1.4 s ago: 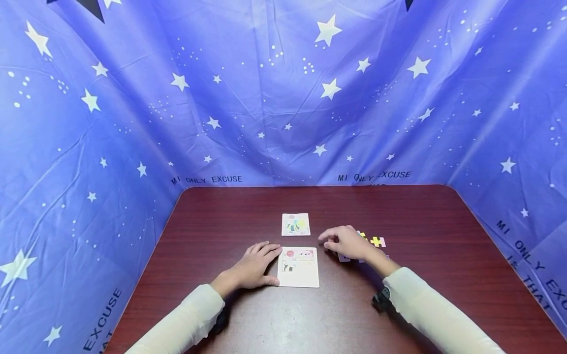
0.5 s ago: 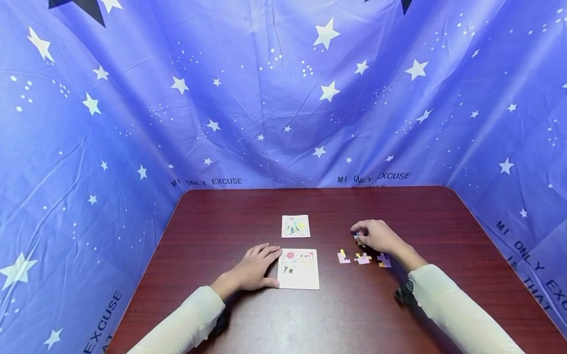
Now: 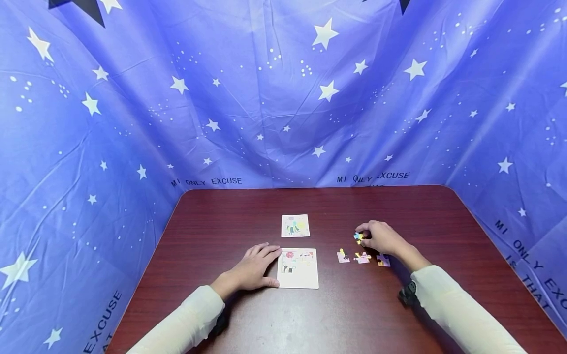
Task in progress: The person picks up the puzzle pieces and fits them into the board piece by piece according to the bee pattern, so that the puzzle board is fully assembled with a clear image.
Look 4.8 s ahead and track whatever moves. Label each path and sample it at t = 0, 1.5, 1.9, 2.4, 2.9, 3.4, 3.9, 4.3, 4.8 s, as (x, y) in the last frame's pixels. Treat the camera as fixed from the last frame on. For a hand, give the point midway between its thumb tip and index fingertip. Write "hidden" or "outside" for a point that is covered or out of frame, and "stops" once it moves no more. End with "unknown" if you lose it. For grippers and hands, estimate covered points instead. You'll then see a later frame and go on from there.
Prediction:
blue and yellow puzzle piece: (360, 238) (360, 235) (358, 236) (348, 239) (334, 242) (318, 249) (305, 259) (298, 264) (297, 264)
right hand: (363, 238) (366, 234) (364, 232) (355, 235) (340, 239) (325, 246) (312, 257) (304, 261) (303, 261)

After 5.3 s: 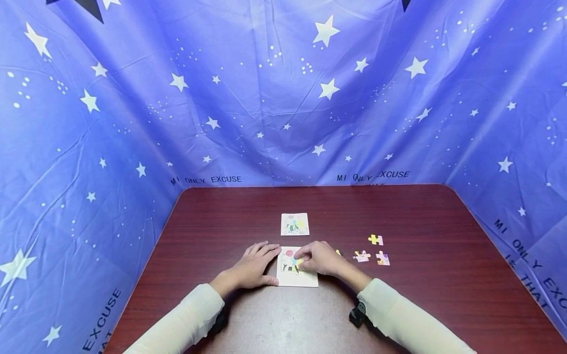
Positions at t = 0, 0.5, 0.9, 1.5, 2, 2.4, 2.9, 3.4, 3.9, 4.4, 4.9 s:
right hand: (301, 265) (300, 266) (300, 267) (302, 269) (310, 256) (327, 248) (349, 242) (371, 238) (380, 239) stops

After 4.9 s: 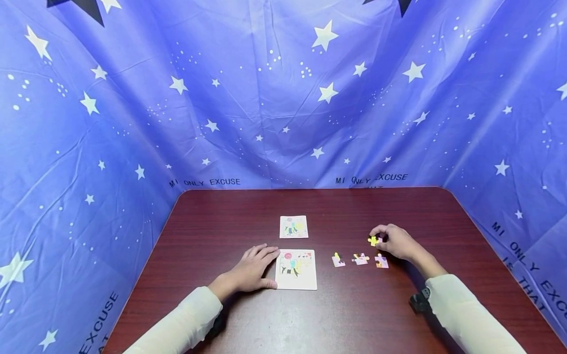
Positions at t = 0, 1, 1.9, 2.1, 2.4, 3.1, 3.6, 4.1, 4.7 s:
yellow and pink edge puzzle piece: (375, 241) (369, 239) (341, 246) (334, 250) (325, 256) (309, 267) stops
right hand: (379, 243) (375, 235) (346, 242) (339, 246) (330, 251) (311, 264) (308, 264) (308, 265) (309, 269)

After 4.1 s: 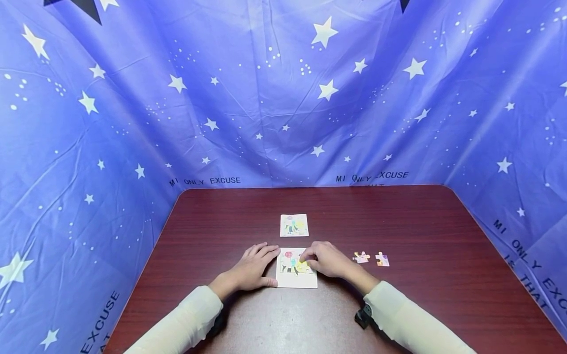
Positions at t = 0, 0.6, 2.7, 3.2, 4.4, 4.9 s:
pink corner puzzle piece with yellow tab: hidden hidden (338, 259) (338, 258) (335, 257) (324, 258)
right hand: (308, 264) (309, 268) (338, 256) (342, 259) (339, 253) (329, 252)

